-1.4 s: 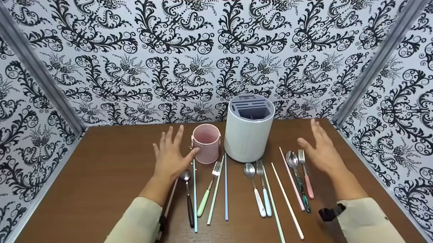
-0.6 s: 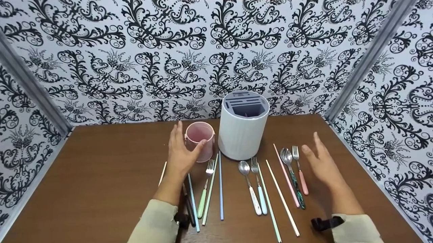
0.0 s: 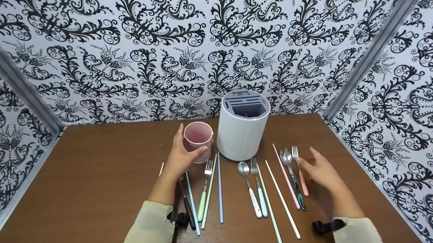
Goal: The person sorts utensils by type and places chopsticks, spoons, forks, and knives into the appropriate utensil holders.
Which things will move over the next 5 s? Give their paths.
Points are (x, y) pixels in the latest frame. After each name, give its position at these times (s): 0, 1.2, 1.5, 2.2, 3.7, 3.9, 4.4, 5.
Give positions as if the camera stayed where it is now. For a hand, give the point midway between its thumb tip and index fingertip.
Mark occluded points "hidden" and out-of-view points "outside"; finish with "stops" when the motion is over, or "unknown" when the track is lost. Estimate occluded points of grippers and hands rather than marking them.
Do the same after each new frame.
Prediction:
pink-handled fork: (300, 171) (300, 170) (300, 171) (305, 164) (247, 134) (234, 131) (216, 123) (202, 129)
right hand: (306, 154) (301, 178) (302, 178) (304, 168) (247, 136) (234, 133) (215, 127) (205, 136)

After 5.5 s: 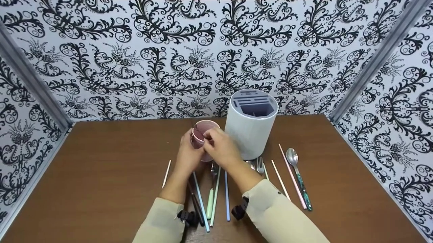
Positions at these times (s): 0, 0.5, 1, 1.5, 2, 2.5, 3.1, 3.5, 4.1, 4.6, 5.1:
spoon with green marbled handle: (299, 178) (299, 178) (299, 178) (299, 178) (299, 178) (299, 178) (299, 178) (299, 178) (305, 168) stops
left hand: (201, 138) (202, 138) (199, 139) (197, 136) (212, 124) (240, 125) (244, 126) (243, 127) (240, 130) (240, 130) unknown
right hand: (206, 141) (206, 141) (210, 140) (224, 144) (257, 147) (284, 151) (298, 157) (297, 169) (299, 179) stops

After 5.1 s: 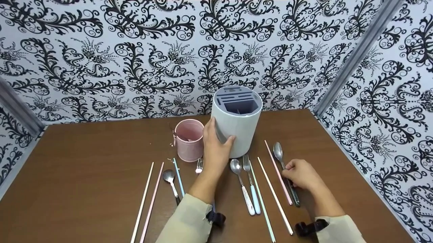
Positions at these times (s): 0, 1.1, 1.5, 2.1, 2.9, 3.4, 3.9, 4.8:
spoon with green marbled handle: (286, 173) (283, 154) (285, 126) (279, 88) (241, 99) (232, 101) (228, 104) (227, 105)
right hand: (287, 175) (282, 153) (284, 125) (278, 89) (241, 102) (233, 108) (232, 108) (249, 110)

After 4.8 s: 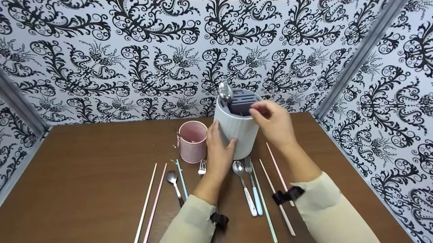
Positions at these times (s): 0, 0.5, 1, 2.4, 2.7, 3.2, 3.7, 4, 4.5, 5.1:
pink chopstick: (279, 173) (279, 173) (279, 173) (279, 174) (280, 174) (279, 174) (279, 172) (280, 167) (281, 158) (289, 143)
right hand: (252, 112) (265, 136) (268, 152) (278, 173) (279, 175) (279, 175) (280, 174) (280, 169) (281, 159) (289, 144)

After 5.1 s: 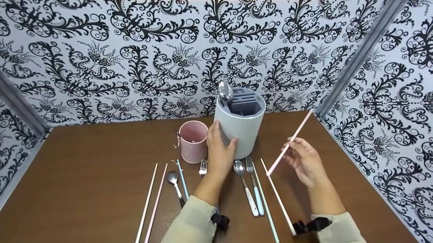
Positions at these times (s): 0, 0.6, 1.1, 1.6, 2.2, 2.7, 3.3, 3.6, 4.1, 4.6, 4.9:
pink chopstick: (290, 142) (299, 107) (298, 83) (279, 86) (269, 90) (257, 101) stops
right hand: (290, 143) (298, 108) (292, 87) (272, 93) (265, 97) (265, 97) (270, 101) (269, 109) (268, 125) (272, 142) (272, 148)

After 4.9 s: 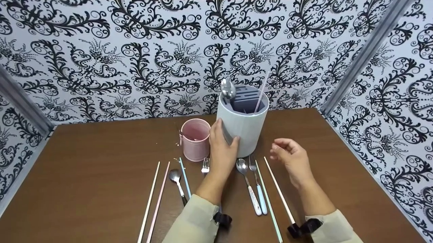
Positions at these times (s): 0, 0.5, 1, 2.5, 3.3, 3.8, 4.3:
cream chopstick: (281, 195) (281, 195) (281, 195) (282, 194) (283, 187) (285, 178) (280, 167)
right hand: (275, 146) (271, 154) (274, 170) (277, 182) (278, 173) (279, 164) (278, 156)

